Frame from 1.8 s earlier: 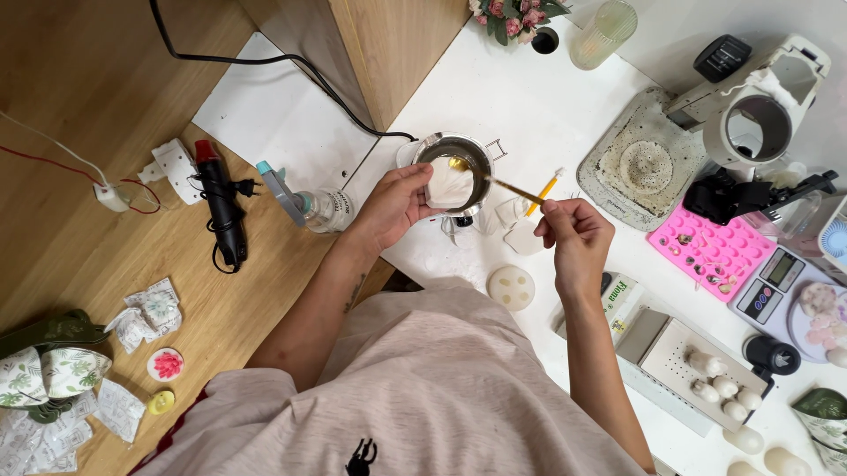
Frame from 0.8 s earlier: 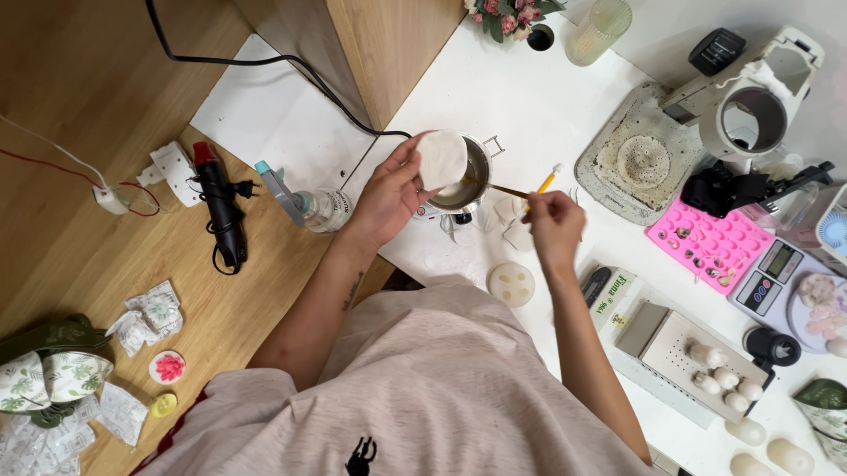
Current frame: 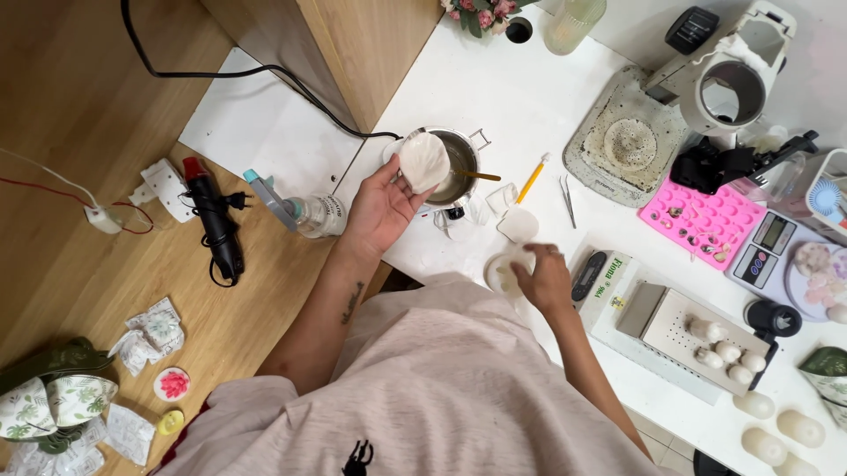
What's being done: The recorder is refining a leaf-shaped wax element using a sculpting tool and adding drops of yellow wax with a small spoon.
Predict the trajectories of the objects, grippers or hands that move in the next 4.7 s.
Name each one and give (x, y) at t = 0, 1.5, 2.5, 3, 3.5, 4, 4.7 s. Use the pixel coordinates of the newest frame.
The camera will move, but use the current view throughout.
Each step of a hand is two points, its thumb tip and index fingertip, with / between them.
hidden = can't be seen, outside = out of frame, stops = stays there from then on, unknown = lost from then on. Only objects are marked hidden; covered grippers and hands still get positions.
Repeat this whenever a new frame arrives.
white veined leaf mold with wax layer: (423, 161) (503, 268) (504, 225) (509, 243) (508, 241) (524, 247) (560, 312)
white smooth-backed mold top half: (517, 225) (684, 215) (747, 217) (756, 237) (767, 231) (772, 225) (808, 235)
left hand: (395, 155)/(417, 149) (373, 218)/(494, 209) (417, 194)/(497, 182) (396, 220)/(504, 192) (398, 223)/(497, 191) (423, 220)/(517, 195) (411, 312)/(530, 236)
right hand: (512, 273)/(524, 253) (662, 250)/(750, 187) (717, 270)/outside (724, 290)/outside (730, 287)/outside (727, 277)/outside (756, 301)/outside

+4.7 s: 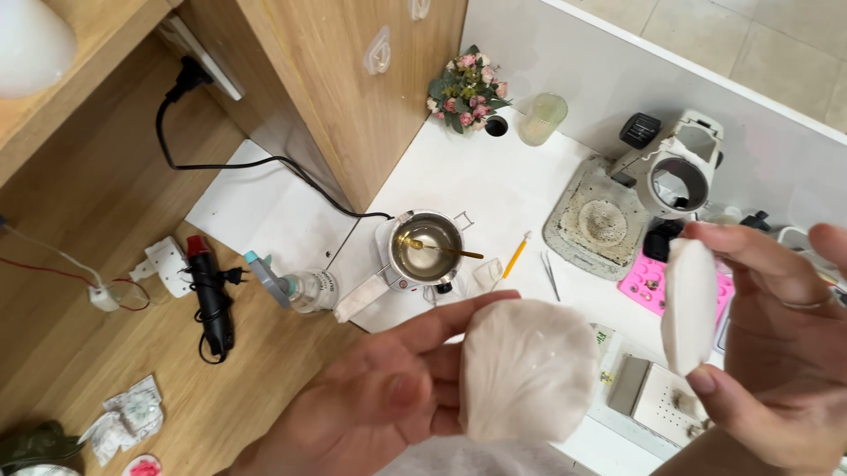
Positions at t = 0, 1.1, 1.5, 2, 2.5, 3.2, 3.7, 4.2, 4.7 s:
white veined leaf mold with wax layer: (529, 372) (517, 343) (533, 409) (533, 371) (476, 291) (461, 295) (464, 307) (451, 282) hidden
white smooth-backed mold top half: (690, 307) (696, 302) (701, 312) (726, 319) (514, 289) (493, 294) (495, 308) (477, 284) (439, 249)
left hand: (412, 371)/(504, 308) (428, 337)/(504, 288) (393, 386)/(491, 330) (430, 330)/(502, 310) (477, 293)/(499, 268) (475, 306)/(474, 255) (476, 316)/(467, 252) (460, 294)/(455, 247) (427, 257)/(416, 217)
right hand: (693, 361)/(816, 219) (694, 348)/(829, 233) (699, 368)/(843, 234) (717, 381)/(774, 228) (520, 332)/(535, 232) (522, 279)/(514, 256) (500, 287)/(496, 280) (488, 270)/(478, 266) (454, 238)/(445, 241)

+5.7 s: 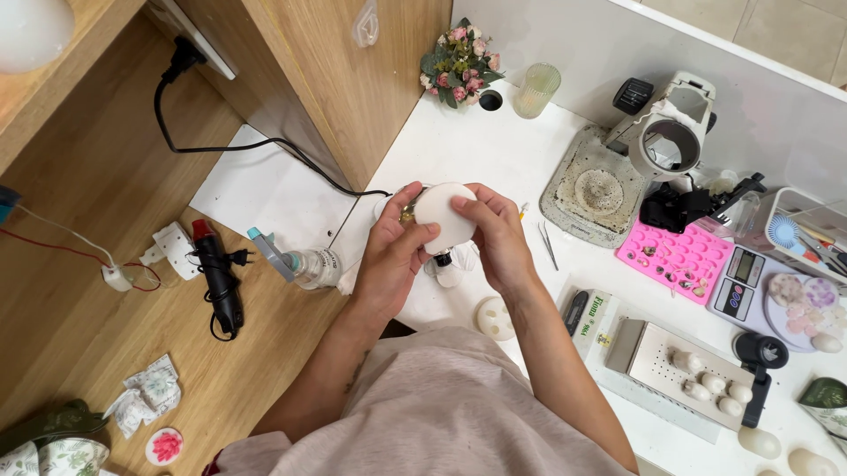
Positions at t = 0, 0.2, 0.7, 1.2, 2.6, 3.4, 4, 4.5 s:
white smooth-backed mold top half: (446, 216) (454, 219) (454, 220) (448, 216) (537, 185) (481, 212) (466, 227) (475, 234)
left hand: (431, 226)/(422, 185) (441, 233)/(426, 186) (440, 232)/(427, 186) (435, 227)/(422, 181) (407, 209)/(439, 191) (437, 220)/(452, 198) (456, 234)/(442, 197) (465, 242)/(445, 192)
right hand: (459, 197)/(445, 198) (457, 198)/(451, 203) (471, 198)/(456, 204) (466, 213)/(448, 206) (586, 180)/(526, 165) (454, 243)/(493, 193) (489, 221)/(496, 181) (478, 220)/(470, 214)

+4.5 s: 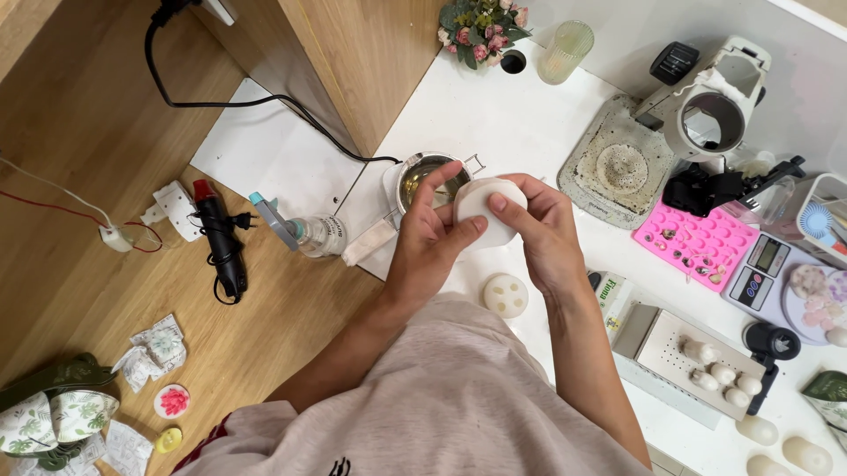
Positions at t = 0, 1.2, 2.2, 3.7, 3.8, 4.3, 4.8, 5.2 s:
white veined leaf mold with wax layer: (461, 209) hidden (451, 191) (405, 194) (406, 195) (439, 197) (473, 199) (471, 200)
white smooth-backed mold top half: (491, 212) (469, 207) (526, 263) stops
yellow sculpting tool with white tips: (534, 199) (534, 199) (534, 199) (534, 199) (527, 200) (579, 179) (616, 150) (621, 155)
left hand: (481, 221)/(461, 165) (463, 209)/(453, 174) (406, 179)/(435, 165) (358, 184)/(389, 176) (360, 184)/(391, 176) (398, 187)/(421, 172) (438, 182)/(467, 168) (437, 184)/(464, 170)
right hand: (496, 197)/(487, 190) (450, 248)/(474, 169) (519, 242)/(532, 234) (526, 204)/(525, 210) (520, 209)/(526, 223) (562, 188)/(556, 197) (603, 144)/(589, 157) (589, 155)/(586, 165)

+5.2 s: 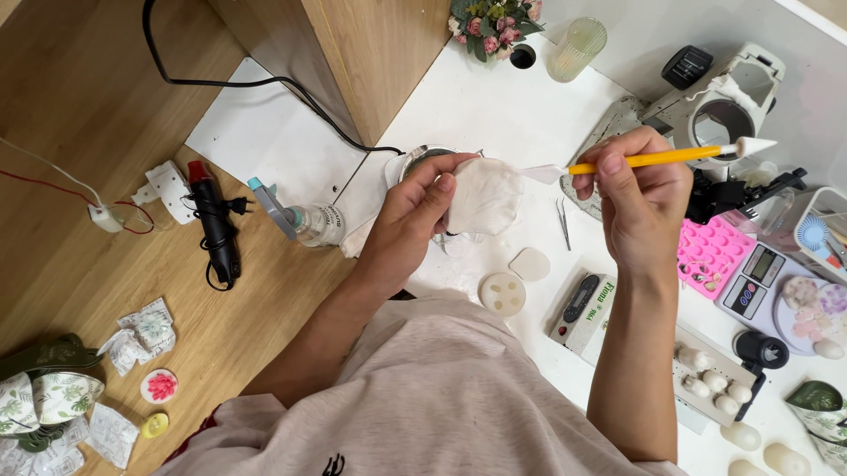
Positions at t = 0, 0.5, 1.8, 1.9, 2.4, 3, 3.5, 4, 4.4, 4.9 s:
white veined leaf mold with wax layer: (483, 196) (484, 196) (490, 178) (491, 190) (493, 199) (495, 199) (495, 198) (477, 193) (465, 205) (477, 176)
yellow sculpting tool with white tips: (651, 159) (664, 160) (640, 204) (677, 169) (671, 140) (666, 145) (671, 157) (673, 194) (639, 202) (618, 229)
left hand: (450, 177)/(478, 164) (451, 174)/(479, 162) (443, 162)/(471, 147) (450, 171)/(477, 160) (463, 180)/(487, 166) (464, 177)/(490, 166) (463, 175)/(487, 165) (463, 178)/(476, 164) (467, 187)/(472, 177) (443, 166)/(460, 158)
right hand: (610, 156)/(604, 166) (618, 154)/(617, 174) (588, 181)/(581, 176) (616, 149)/(598, 154) (592, 150)/(583, 164) (578, 157)/(574, 168) (584, 160)/(577, 167) (614, 161)/(604, 152) (586, 174)/(574, 171) (565, 206)/(568, 196)

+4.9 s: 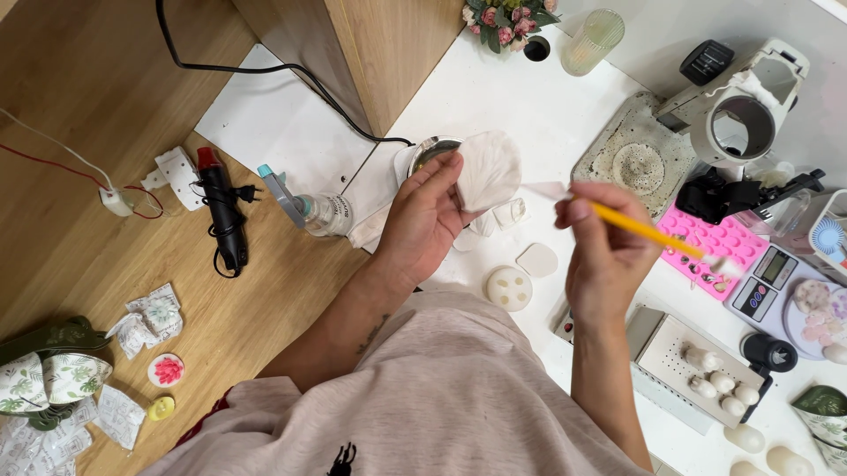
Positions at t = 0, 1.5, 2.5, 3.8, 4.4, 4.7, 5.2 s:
white veined leaf mold with wax layer: (487, 171) (475, 167) (476, 168) (477, 172) (481, 176) (470, 176) (426, 186)
yellow sculpting tool with white tips: (633, 226) (582, 272) (575, 268) (579, 269) (588, 265) (620, 266) (544, 194)
left hand: (452, 160)/(470, 151) (423, 132)/(485, 113) (428, 137)/(486, 116) (428, 136)/(488, 122) (433, 138)/(495, 130) (471, 168)/(490, 136) (442, 191)/(442, 156)
right hand: (577, 202)/(580, 192) (537, 226)/(549, 229) (536, 212)/(550, 221) (534, 222)/(548, 228) (542, 221)/(554, 226) (579, 221)/(590, 225) (536, 197)/(540, 201)

